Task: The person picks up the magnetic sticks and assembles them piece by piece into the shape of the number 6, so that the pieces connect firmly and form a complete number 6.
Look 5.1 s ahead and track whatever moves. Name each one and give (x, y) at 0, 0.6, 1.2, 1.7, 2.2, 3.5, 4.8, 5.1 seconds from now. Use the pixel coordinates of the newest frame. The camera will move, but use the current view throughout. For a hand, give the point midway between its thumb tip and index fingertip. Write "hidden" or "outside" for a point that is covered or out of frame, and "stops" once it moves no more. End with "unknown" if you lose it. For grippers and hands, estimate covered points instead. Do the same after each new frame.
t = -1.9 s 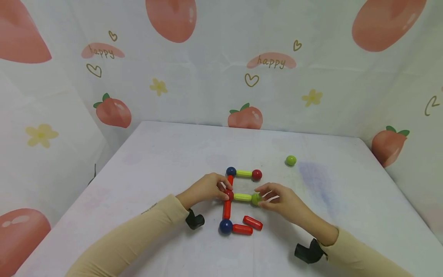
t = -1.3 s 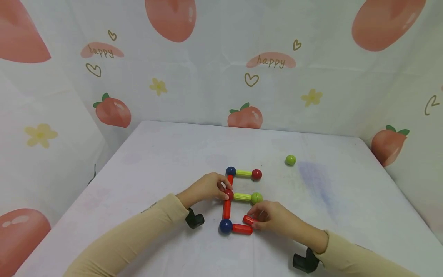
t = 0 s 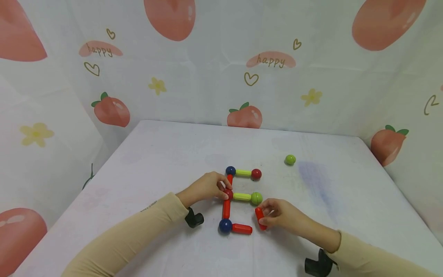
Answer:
right hand: (258, 219) (256, 216) (256, 214) (256, 215) (256, 215) (263, 207) (287, 156) (286, 158)

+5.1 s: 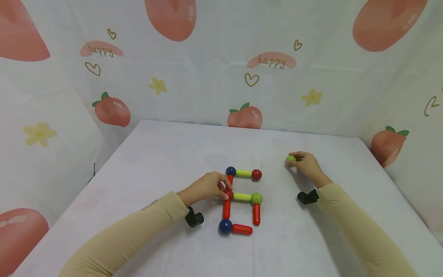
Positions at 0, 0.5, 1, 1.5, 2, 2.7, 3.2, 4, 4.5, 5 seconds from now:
green magnetic ball: (291, 161) (291, 160) (291, 160) (291, 161) (291, 161) (286, 164) (276, 178) (262, 230) stops
left hand: (228, 197) (228, 196) (232, 198) (232, 231) stops
right hand: (287, 159) (287, 158) (288, 159) (288, 159) (288, 158) (282, 163) (270, 180) (256, 235) stops

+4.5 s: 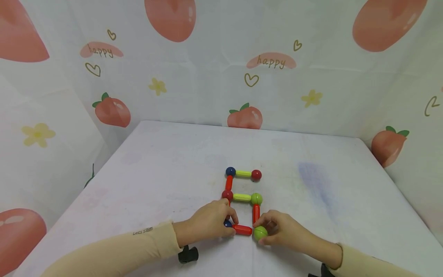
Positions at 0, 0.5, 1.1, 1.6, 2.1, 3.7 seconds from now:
right hand: (255, 239) (256, 237) (254, 236) (258, 221) (255, 218) (255, 217)

